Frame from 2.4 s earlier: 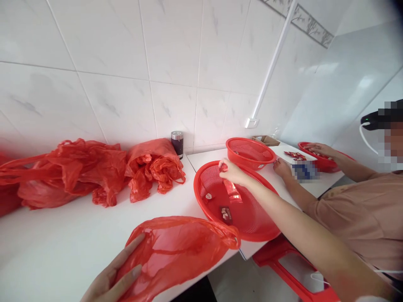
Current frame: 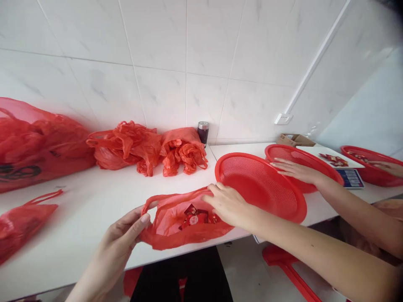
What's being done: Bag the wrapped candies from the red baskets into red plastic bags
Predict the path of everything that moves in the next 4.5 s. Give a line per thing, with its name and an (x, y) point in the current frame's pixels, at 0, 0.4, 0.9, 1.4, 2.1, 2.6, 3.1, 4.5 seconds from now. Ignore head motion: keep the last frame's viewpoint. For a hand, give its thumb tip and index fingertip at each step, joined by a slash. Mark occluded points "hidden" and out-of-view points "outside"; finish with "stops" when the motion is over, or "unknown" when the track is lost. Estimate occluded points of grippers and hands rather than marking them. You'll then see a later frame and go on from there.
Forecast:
red plastic bag: (186, 222) hidden hidden hidden (211, 230) (193, 204) stops
left hand: (151, 215)/(154, 215) (112, 188)/(115, 193) (160, 169)/(164, 149) unknown
right hand: (216, 208)/(207, 203) (233, 176)/(225, 168) (213, 151)/(203, 140) (183, 175)/(183, 171) (185, 188)/(180, 185) (214, 186)/(214, 194) (197, 196)/(197, 197) (205, 184)/(210, 190)

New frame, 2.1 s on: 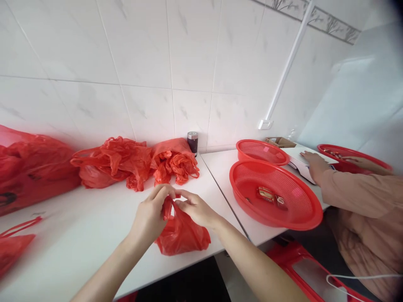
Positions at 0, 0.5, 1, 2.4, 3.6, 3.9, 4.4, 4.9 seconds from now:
red plastic bag: (183, 233) (180, 214) (183, 214) (181, 212) (35, 251) (40, 230) stops
red plastic bag: hidden hidden hidden hidden hidden hidden (186, 207) (202, 204)
crumpled red plastic bag: hidden hidden hidden hidden (182, 167) (182, 167) (167, 189) (152, 179)
left hand: (165, 205)/(175, 200) (145, 227)/(148, 235) (172, 202)/(171, 209) (150, 213)/(159, 214) (50, 247)/(56, 237) (105, 224)/(102, 212) (168, 195)/(172, 193) (139, 171)/(133, 167)
right hand: (175, 200)/(170, 198) (205, 195)/(206, 203) (189, 207)/(191, 208) (197, 193)/(202, 200) (189, 180)/(186, 179) (178, 171)/(177, 165) (190, 189)/(188, 184) (221, 178)/(220, 176)

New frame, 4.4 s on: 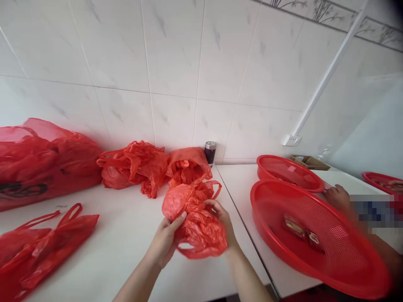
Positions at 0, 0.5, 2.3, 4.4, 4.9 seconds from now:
red plastic bag: (203, 231) (223, 232) (190, 255) hidden hidden
red plastic bag: hidden (206, 197) (242, 180) stops
crumpled red plastic bag: (181, 201) (168, 187) (206, 189) stops
handful of wrapped candies: (294, 226) (294, 226) (294, 226) (275, 229) (248, 221)
left hand: (185, 213)/(188, 209) (158, 180)/(152, 174) unknown
right hand: (209, 209)/(207, 202) (248, 203)/(245, 199) (220, 237)/(221, 232) (280, 249)/(272, 216) (251, 236)/(241, 215)

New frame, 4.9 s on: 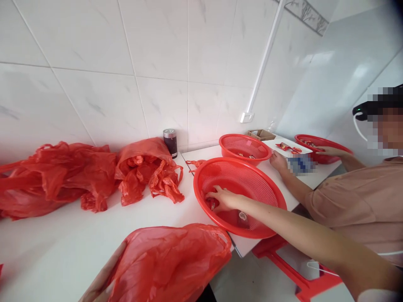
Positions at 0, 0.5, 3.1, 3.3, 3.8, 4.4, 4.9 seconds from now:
red plastic bag: hidden (169, 266) hidden hidden hidden outside (106, 276)
handful of wrapped candies: (213, 202) (219, 182) hidden hidden hidden hidden hidden
right hand: (215, 216)/(207, 199) (211, 189)/(211, 185) (18, 232)/(36, 207) (94, 228)/(94, 219) (104, 225)/(94, 215) (157, 210)/(163, 219) (139, 234)/(143, 221)

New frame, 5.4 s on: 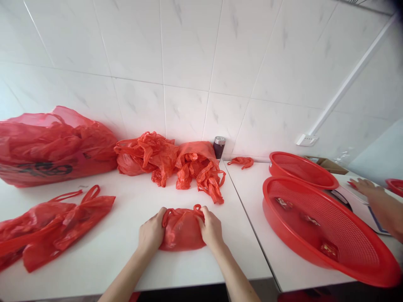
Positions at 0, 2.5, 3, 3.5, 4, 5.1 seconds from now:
red plastic bag: (182, 230) hidden hidden outside outside hidden
red plastic bag: (242, 162) (233, 156) (220, 162) (179, 177) (172, 235) (216, 248)
right hand: (201, 216)/(198, 213) (235, 163)/(238, 159) unknown

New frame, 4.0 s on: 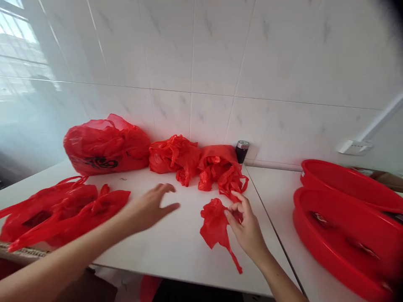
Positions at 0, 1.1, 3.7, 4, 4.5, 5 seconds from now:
red plastic bag: (216, 225) (234, 244) (272, 262) (267, 268) (245, 245) (250, 235)
handful of wrapped candies: (359, 245) (359, 245) (307, 209) (251, 254) (240, 242) hidden
left hand: (175, 207)/(173, 193) (210, 215)/(205, 214) (224, 238)/(214, 213) (231, 251)/(224, 220) (202, 246)/(197, 241) (198, 170)/(196, 178)
right hand: (228, 210)/(231, 193) (249, 248)/(248, 244) (295, 212)/(294, 205) (249, 270)/(241, 249) (297, 259)/(270, 228) (308, 175)/(308, 171)

